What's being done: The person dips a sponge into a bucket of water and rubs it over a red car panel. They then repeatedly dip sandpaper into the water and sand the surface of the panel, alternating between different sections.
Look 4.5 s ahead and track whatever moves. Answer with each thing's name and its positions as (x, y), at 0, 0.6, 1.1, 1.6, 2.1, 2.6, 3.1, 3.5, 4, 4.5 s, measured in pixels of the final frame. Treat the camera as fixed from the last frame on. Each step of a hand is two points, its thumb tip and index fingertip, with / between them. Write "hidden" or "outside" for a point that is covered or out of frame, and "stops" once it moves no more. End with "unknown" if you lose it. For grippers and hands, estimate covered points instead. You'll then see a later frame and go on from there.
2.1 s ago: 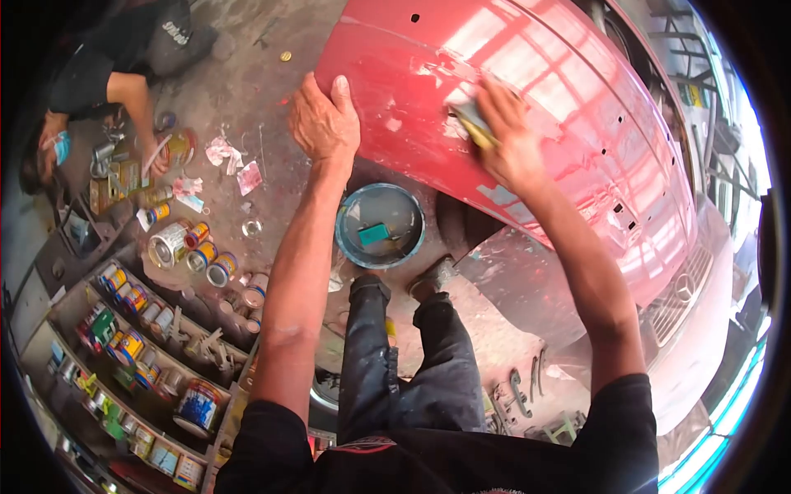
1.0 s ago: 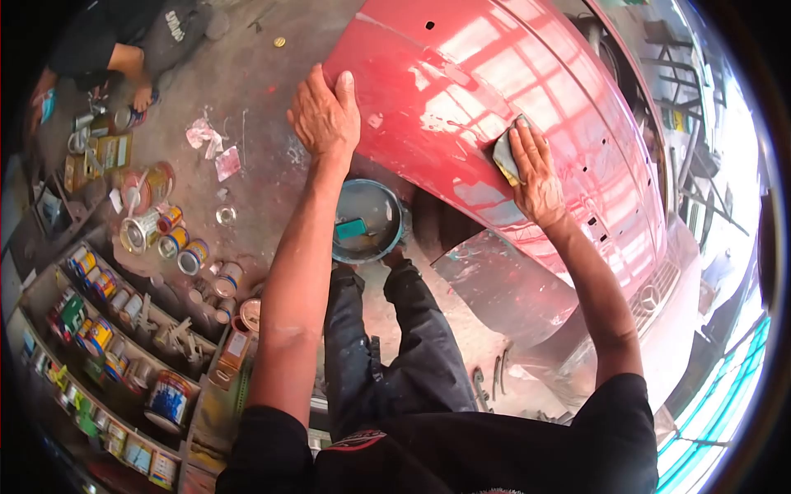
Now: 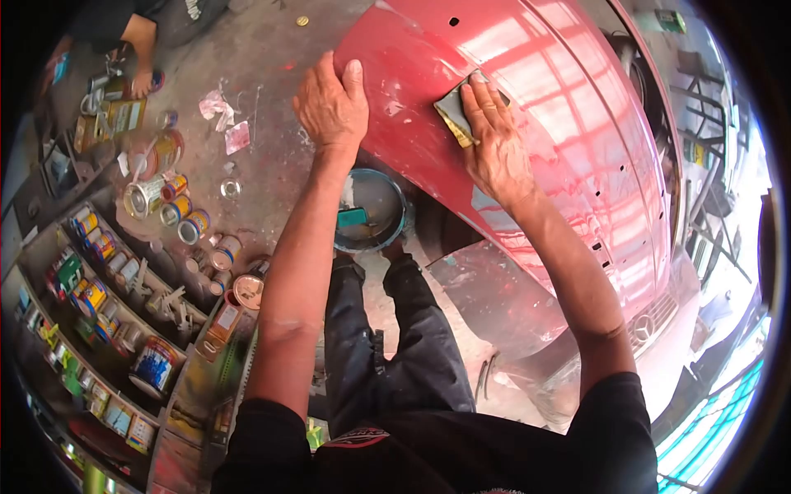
folded gray and yellow sandpaper: (461, 111) (449, 111) (482, 137) (404, 68) (443, 81) (407, 42) (387, 30) (384, 28) (446, 58) (447, 61)
right hand: (461, 132)/(467, 82) (457, 125)/(460, 77) (494, 155)/(493, 104) (422, 81)/(408, 35) (462, 96)/(449, 45) (422, 60)/(405, 14) (405, 48)/(388, 4) (390, 45)/outside (453, 77)/(428, 33) (451, 78)/(427, 36)

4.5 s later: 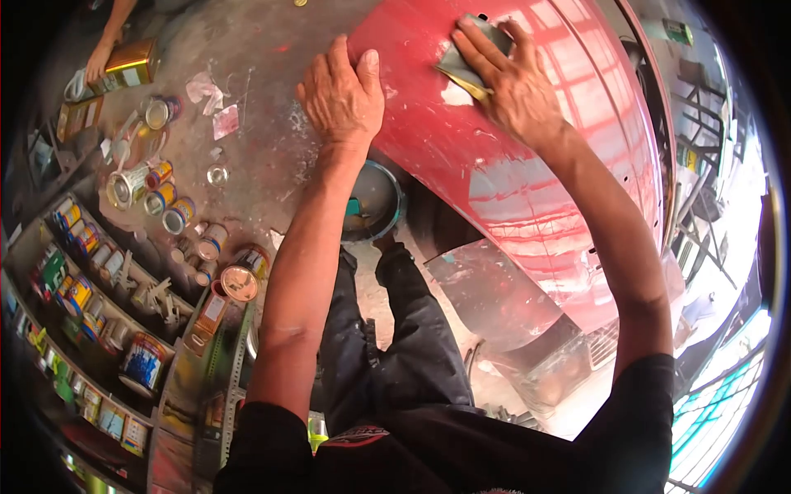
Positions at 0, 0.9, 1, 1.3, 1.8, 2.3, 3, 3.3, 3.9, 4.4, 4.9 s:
folded gray and yellow sandpaper: (471, 59) (406, 28) (387, 26) (416, 34) (391, 24) (416, 44) (523, 162) (463, 105) (522, 164) (509, 147) (524, 166)
right hand: (472, 77)/(453, 30) (402, 43)/outside (400, 42)/outside (420, 53)/(407, 4) (413, 47)/outside (427, 62)/(413, 11) (521, 172)/(538, 131) (467, 126)/(475, 75) (522, 177)/(532, 133) (511, 167)/(524, 119) (526, 177)/(536, 136)

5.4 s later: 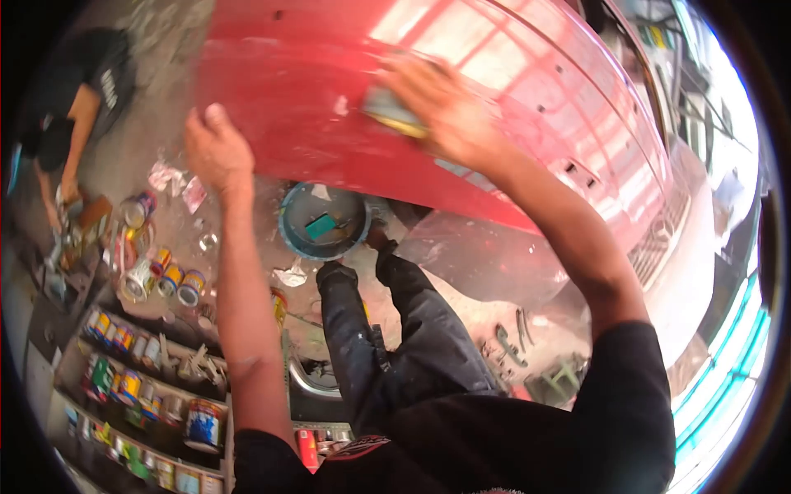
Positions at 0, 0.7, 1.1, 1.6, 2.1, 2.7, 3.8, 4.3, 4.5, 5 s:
folded gray and yellow sandpaper: (394, 107) (360, 89) (302, 59) (268, 59) (384, 17) (471, 91) (410, 126) (315, 90) (301, 92) (308, 55)
left hand: (215, 104)/(194, 108) (225, 103)/(197, 107) (221, 104)/(197, 107) (220, 105)/(198, 105) (223, 98)/(187, 87) (427, 115)/(414, 77) (202, 134)/(195, 129) (196, 126)/(199, 130) (190, 114)/(201, 121) (200, 112)/(206, 116)
right hand: (415, 116)/(390, 68) (385, 98)/(336, 58) (326, 67)/(267, 43) (287, 67)/(238, 45) (361, 42)/outside (466, 92)/(459, 67) (432, 134)/(405, 84) (344, 101)/(304, 56) (327, 104)/(296, 55) (337, 72)/(287, 36)

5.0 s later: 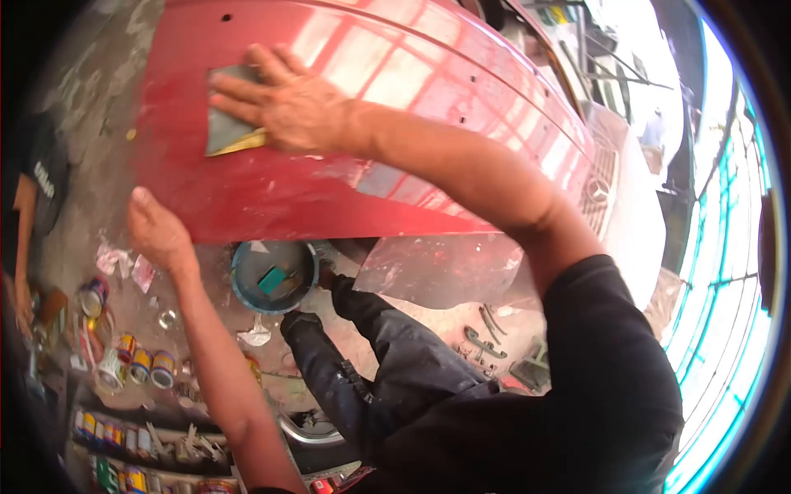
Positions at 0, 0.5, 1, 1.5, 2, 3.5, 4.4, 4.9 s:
folded gray and yellow sandpaper: (236, 114) (202, 113) (203, 112) (168, 121) (153, 135) (298, 147) (367, 165) (439, 169)
left hand: (141, 187)/(147, 190) (137, 189)/(147, 190) (136, 190)/(149, 195) (136, 189)/(149, 194) (137, 192)/(149, 194) (139, 189)/(150, 194) (134, 192)/(141, 197) (132, 190)/(130, 196)
right hand: (264, 126)/(214, 97) (223, 120)/(175, 100) (230, 117)/(175, 105) (199, 123)/(156, 105) (174, 137)/(136, 112) (302, 163)/(272, 118) (372, 173)/(357, 131) (438, 178)/(437, 141)

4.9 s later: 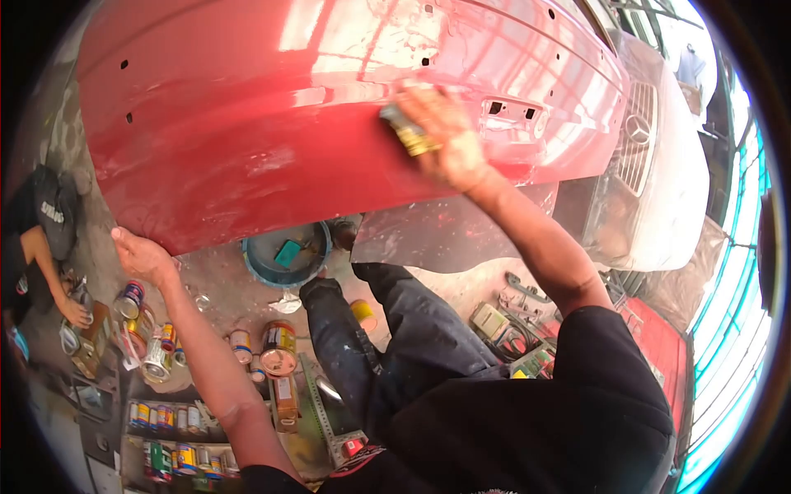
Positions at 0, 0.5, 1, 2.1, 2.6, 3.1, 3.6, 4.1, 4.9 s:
folded gray and yellow sandpaper: (410, 127) (419, 135) (292, 148) (142, 189) (125, 193) (142, 203) (137, 212) (314, 218) (290, 285)
left hand: (115, 228)/(121, 227) (115, 227)/(120, 227) (117, 226)/(129, 224) (118, 229)/(131, 227) (119, 227)/(133, 225) (116, 229)/(130, 227) (117, 229)/(127, 222) (156, 271)/(131, 266) (288, 289)/(282, 277)
right hand: (414, 138)/(399, 95) (421, 146)/(407, 105) (314, 153)/(276, 121) (172, 179)/(118, 175) (150, 188)/(110, 179) (158, 194)/(115, 190) (156, 208)/(121, 194) (333, 240)/(289, 206) (285, 225)/(280, 189)

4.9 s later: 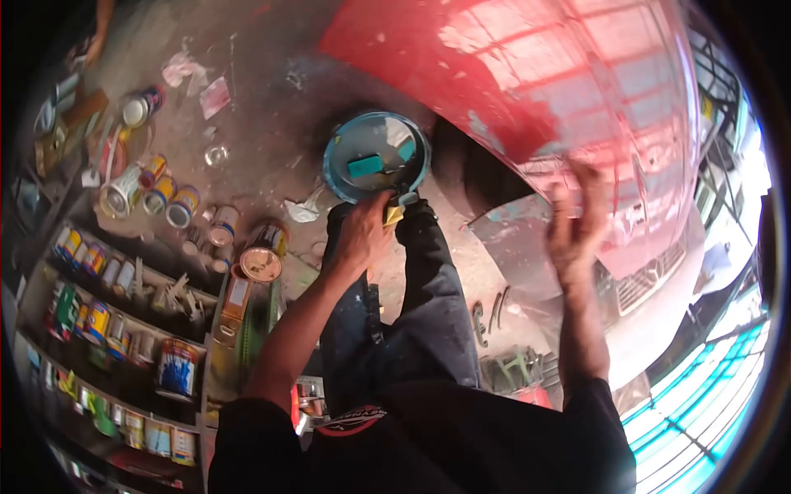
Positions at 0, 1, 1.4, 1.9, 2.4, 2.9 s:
folded gray and yellow sandpaper: (395, 207) (361, 153) (306, 147) (541, 168) (485, 112) (441, 79)
left hand: (391, 210)/(393, 194) (366, 157)/(360, 142) (317, 150)/(301, 142) (549, 180)/(540, 153) (508, 125)/(469, 99) (472, 97)/(415, 76)
right hand: (551, 183)/(568, 155) (582, 110)/(612, 79) (589, 124)/(614, 92) (628, 178)/(654, 158) stops

